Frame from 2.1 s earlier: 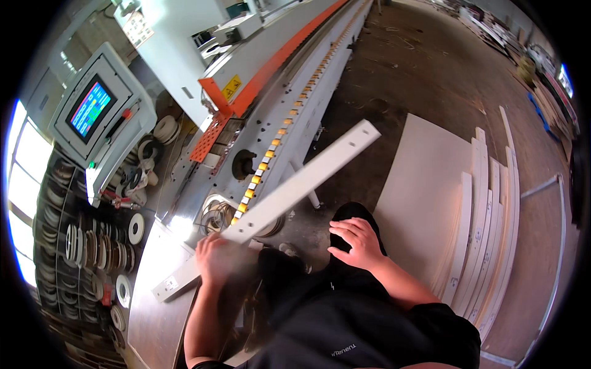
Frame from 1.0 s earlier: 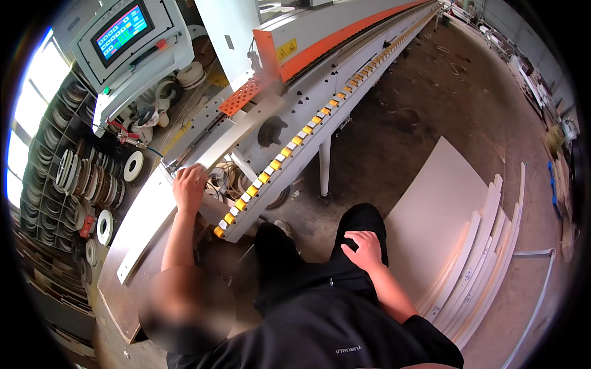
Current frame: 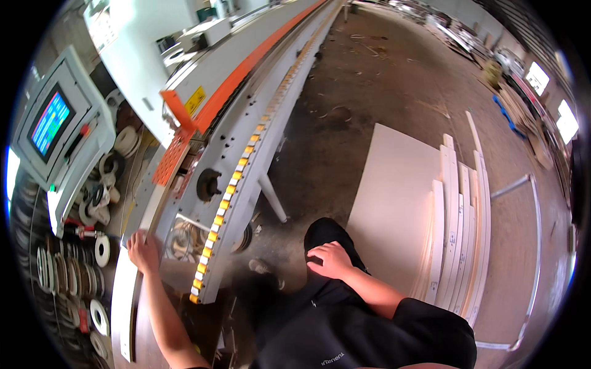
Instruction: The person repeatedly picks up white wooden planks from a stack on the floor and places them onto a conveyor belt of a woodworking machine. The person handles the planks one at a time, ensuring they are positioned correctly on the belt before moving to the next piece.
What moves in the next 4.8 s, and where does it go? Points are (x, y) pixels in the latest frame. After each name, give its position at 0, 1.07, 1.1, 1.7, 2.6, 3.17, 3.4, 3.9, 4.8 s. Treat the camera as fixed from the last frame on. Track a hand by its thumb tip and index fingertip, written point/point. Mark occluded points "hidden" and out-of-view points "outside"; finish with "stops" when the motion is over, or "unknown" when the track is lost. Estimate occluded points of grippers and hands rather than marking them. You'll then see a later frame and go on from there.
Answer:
white wooden plank: (139, 242) (142, 237) (142, 237) (141, 237) (163, 247) (152, 246) (137, 247) (133, 244) (137, 233)
left hand: (147, 236)/(144, 233) (146, 234)/(143, 232) (146, 234)/(143, 232) (143, 234)/(142, 232) (142, 229)/(138, 228) (144, 232)/(139, 231) (147, 230)/(145, 228) (159, 214)/(156, 213) (142, 262)/(138, 258)

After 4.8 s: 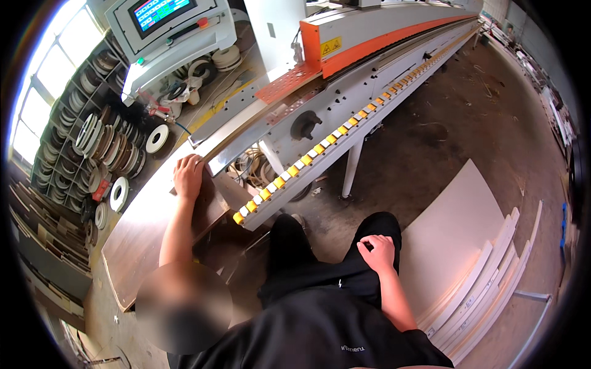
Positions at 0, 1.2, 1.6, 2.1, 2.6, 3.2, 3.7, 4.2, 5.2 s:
white wooden plank: (231, 128) (325, 98) (325, 98) hidden hidden hidden hidden hidden hidden
white wooden plank: (466, 289) (466, 289) (447, 312) (453, 304) (415, 272) (305, 195) (196, 178) (204, 165) (196, 152)
left hand: (201, 163)/(199, 158) (226, 135)/(224, 132) (226, 134)/(226, 131) (227, 139)/(227, 135) (334, 243)/(350, 235) (241, 221)/(237, 208) (187, 202)/(182, 188) (226, 161)/(223, 152) (224, 140)/(222, 136)
right hand: (360, 244)/(364, 244) (394, 246)/(398, 244) (436, 310)/(449, 317) (437, 304)/(451, 307) (387, 269)/(406, 254) (337, 263)/(346, 249) (351, 258)/(354, 251) (352, 257)/(355, 251) (352, 249)/(356, 246)

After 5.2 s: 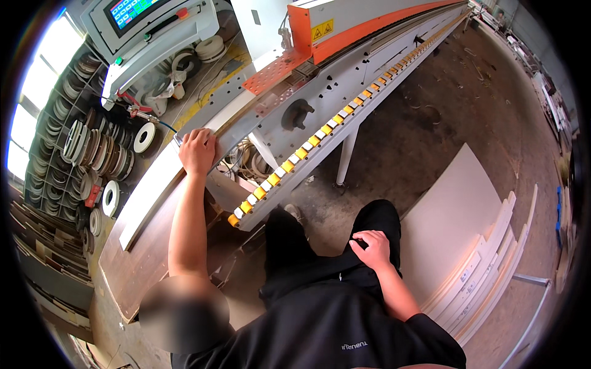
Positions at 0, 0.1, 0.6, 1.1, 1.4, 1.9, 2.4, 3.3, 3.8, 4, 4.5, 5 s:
white wooden plank: (183, 152) (183, 152) (188, 150) (186, 151) (188, 150) (205, 136) (234, 112) (265, 88) (271, 77) (271, 77) hidden hidden
white wooden plank: (461, 281) (461, 281) (461, 281) (461, 281) (461, 281) (461, 281) (461, 281) (461, 281) (461, 281) (461, 281) (447, 301) (440, 263)
left hand: (212, 136)/(209, 132) (212, 136)/(209, 132) (242, 136)/(243, 124) (202, 148)/(199, 141) (205, 143)/(201, 140) (233, 120)/(228, 118) (221, 128)/(219, 122) (223, 126)/(221, 123) (201, 126)/(201, 126) (224, 121)/(225, 120) (222, 123)/(223, 121) (327, 217)/(340, 207)
right hand: (353, 241)/(357, 239) (353, 242)/(357, 239) (354, 242)/(359, 240) (351, 243)/(356, 241) (351, 244)/(356, 242) (350, 243)/(354, 241) (355, 241)/(360, 239) (352, 241)/(356, 240) (398, 236)/(402, 233) (434, 278)/(448, 275) (424, 304)/(436, 305) (404, 260)/(419, 253)

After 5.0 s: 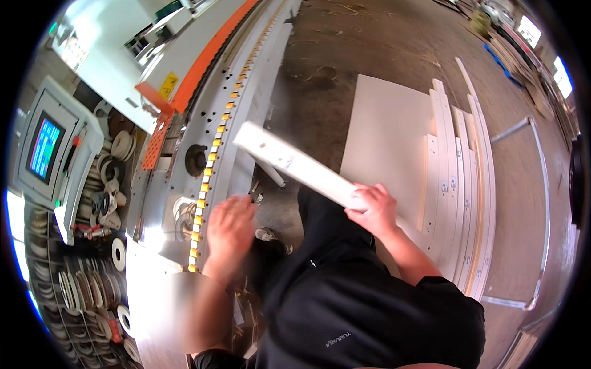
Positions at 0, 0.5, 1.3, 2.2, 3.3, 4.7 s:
white wooden plank: (346, 194) (254, 220) (151, 241) (143, 226) (144, 220) (143, 225)
left hand: (251, 221)/(252, 207) (230, 251)/(219, 242) (156, 262)/(147, 257) (150, 213)/(147, 214) stops
right hand: (351, 209)/(357, 195) (309, 203)/(301, 181) (311, 228)/(309, 217) (310, 218)/(311, 211) (307, 215)/(311, 212) (307, 212)/(311, 211)

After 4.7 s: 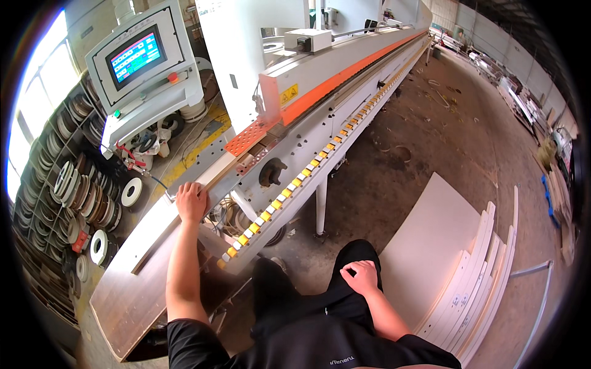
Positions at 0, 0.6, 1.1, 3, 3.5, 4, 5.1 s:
white wooden plank: (189, 194) (185, 199) (201, 185) (252, 134) hidden hidden hidden
white wooden plank: (445, 294) (445, 294) (445, 294) (433, 318) (435, 300) (503, 267) (339, 269)
left hand: (204, 190)/(200, 188) (194, 197)/(192, 194) (212, 183)/(212, 178) (200, 182)/(200, 180) (202, 186)/(202, 184) (203, 188)/(204, 187) (321, 277)/(327, 263)
right hand: (343, 270)/(346, 271) (342, 270)/(346, 270) (343, 269)/(347, 270) (421, 324)/(436, 322) (422, 307)/(437, 304) (497, 264)/(517, 266) (358, 263)/(347, 257)

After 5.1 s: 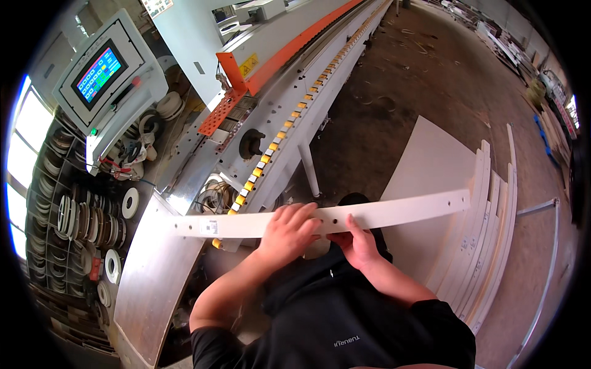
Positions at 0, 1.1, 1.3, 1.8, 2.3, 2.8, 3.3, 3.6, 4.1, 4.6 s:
white wooden plank: (319, 221) (178, 203) (176, 200) (167, 198) (169, 195) (171, 194) (172, 192) (172, 192) (170, 194) (182, 180)
left hand: (314, 236)/(316, 221) (190, 199)/(186, 192) (190, 188)/(187, 183) (185, 180)/(183, 178) (186, 180)/(182, 177) (185, 181)/(182, 179) (185, 181)/(182, 179) (184, 182)/(180, 180) (183, 182)/(182, 179) (203, 155)/(201, 151)
right hand: (350, 216)/(338, 211) (341, 232)/(345, 219) (343, 232)/(346, 222) (340, 229)/(343, 221) (339, 230)/(342, 224) stops

